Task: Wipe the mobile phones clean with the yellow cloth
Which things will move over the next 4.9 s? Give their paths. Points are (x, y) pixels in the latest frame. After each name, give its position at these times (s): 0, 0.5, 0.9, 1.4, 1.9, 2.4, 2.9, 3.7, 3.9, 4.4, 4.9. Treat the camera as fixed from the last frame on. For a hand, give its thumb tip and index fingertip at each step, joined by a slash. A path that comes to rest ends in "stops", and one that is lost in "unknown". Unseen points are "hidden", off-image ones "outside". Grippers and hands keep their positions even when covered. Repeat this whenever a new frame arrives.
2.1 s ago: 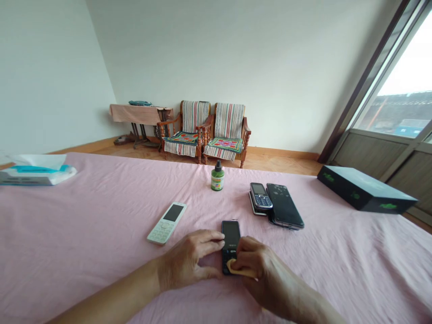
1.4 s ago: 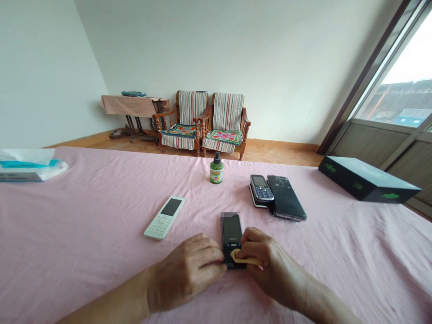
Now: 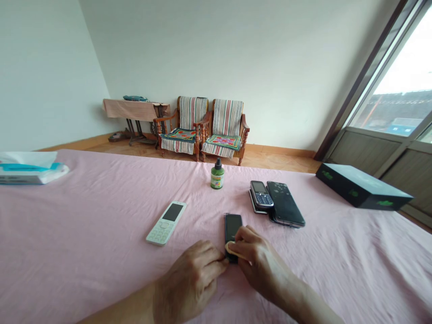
yellow cloth: (234, 250) (242, 247) (232, 259) (239, 260) (233, 262) (239, 263) (239, 248) (243, 251) (241, 250) (240, 247) (234, 243)
left hand: (223, 270)/(237, 273) (221, 269)/(235, 274) (218, 270)/(234, 277) (213, 271)/(235, 270) (211, 275)/(236, 267) (212, 274)/(229, 271) (214, 270)/(235, 267) stops
right hand: (242, 252)/(234, 266) (249, 251)/(237, 258) (236, 254)/(231, 271) (241, 259)/(237, 277) (238, 258)/(239, 278) (248, 262)/(243, 280) (250, 250)/(236, 259) (251, 254)/(238, 261) (248, 253)/(237, 262) (245, 247)/(234, 256) (244, 248)/(233, 257)

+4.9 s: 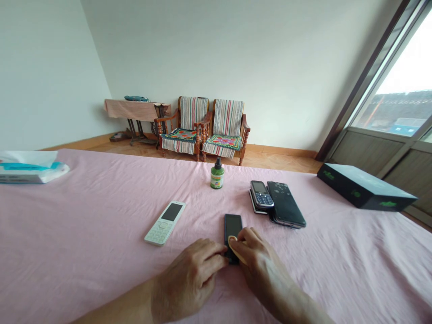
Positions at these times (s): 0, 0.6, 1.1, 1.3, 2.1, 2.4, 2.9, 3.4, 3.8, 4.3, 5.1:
yellow cloth: (234, 244) (248, 251) (233, 247) (248, 247) (245, 252) (240, 250) (247, 249) (238, 247) (238, 245) (239, 253) (247, 251)
right hand: (244, 249)/(233, 257) (247, 249)/(239, 260) (240, 249)/(233, 260) (251, 252)/(242, 258) (247, 254)/(241, 265) (246, 252)/(238, 262) (248, 252)/(239, 262) (245, 247)/(236, 259) (244, 248)/(236, 261) (241, 249)/(236, 264) (250, 252)/(241, 261)

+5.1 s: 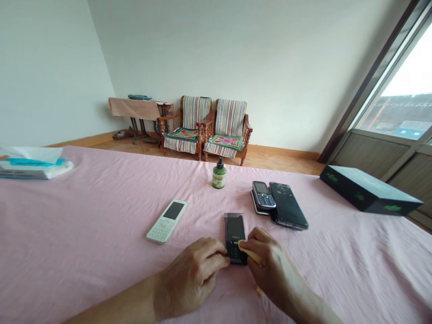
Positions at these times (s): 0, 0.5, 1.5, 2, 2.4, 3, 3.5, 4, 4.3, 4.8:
yellow cloth: (248, 251) (248, 248) (241, 244) (235, 245) (240, 249) (247, 249) (234, 251) (248, 247) (248, 243) (253, 251)
right hand: (251, 252)/(242, 261) (253, 252)/(243, 261) (247, 246)/(240, 258) (243, 247)/(236, 258) (245, 251)/(238, 261) (247, 252)/(242, 263) (242, 252)/(238, 266) (253, 251)/(249, 265) (252, 246)/(248, 260) (254, 251)/(252, 265)

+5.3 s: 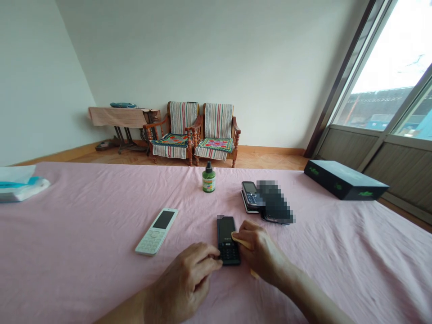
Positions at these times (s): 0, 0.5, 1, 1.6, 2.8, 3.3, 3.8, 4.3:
yellow cloth: (241, 240) (238, 233) (238, 233) (235, 226) (236, 255) (243, 256) (238, 257) (242, 253)
right hand: (242, 238)/(238, 252) (242, 236)/(235, 245) (240, 234)/(232, 241) (235, 226)/(229, 234) (239, 255)/(230, 266) (245, 256)/(236, 267) (241, 255)/(233, 268) (246, 251)/(236, 263)

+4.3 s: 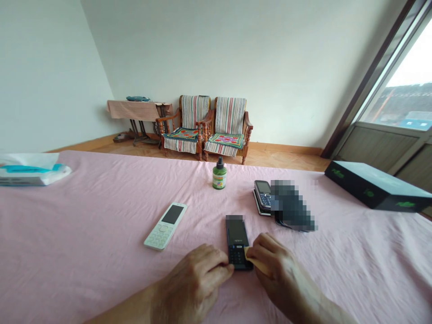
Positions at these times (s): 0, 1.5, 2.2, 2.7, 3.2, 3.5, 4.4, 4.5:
yellow cloth: (255, 259) (248, 262) (248, 261) (241, 261) (249, 262) (250, 262) (253, 258) (255, 262)
left hand: (222, 277)/(243, 276) (221, 275)/(238, 280) (220, 275)/(234, 284) (219, 275)/(232, 285) (220, 273)/(238, 279) stops
right hand: (259, 257)/(248, 269) (247, 261)/(241, 275) (247, 261)/(241, 275) (248, 262)/(240, 277) (257, 264)/(247, 275) (256, 261)/(245, 273) (260, 257)/(244, 268) (261, 260)/(245, 273)

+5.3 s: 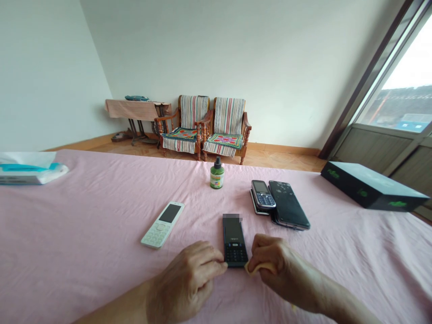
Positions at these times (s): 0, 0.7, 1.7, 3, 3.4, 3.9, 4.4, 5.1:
yellow cloth: (257, 267) (251, 262) (237, 262) (251, 265) (249, 265) (237, 265) (248, 263) (254, 267)
left hand: (214, 270)/(233, 275) (215, 271)/(234, 274) (206, 262)/(233, 253) (207, 259)/(233, 250) stops
right hand: (262, 264)/(246, 276) (255, 262)/(240, 270) (240, 259)/(227, 270) (255, 264)/(243, 277) (250, 264)/(238, 277) (244, 264)/(236, 280) (248, 265)/(237, 277) (258, 267)/(246, 280)

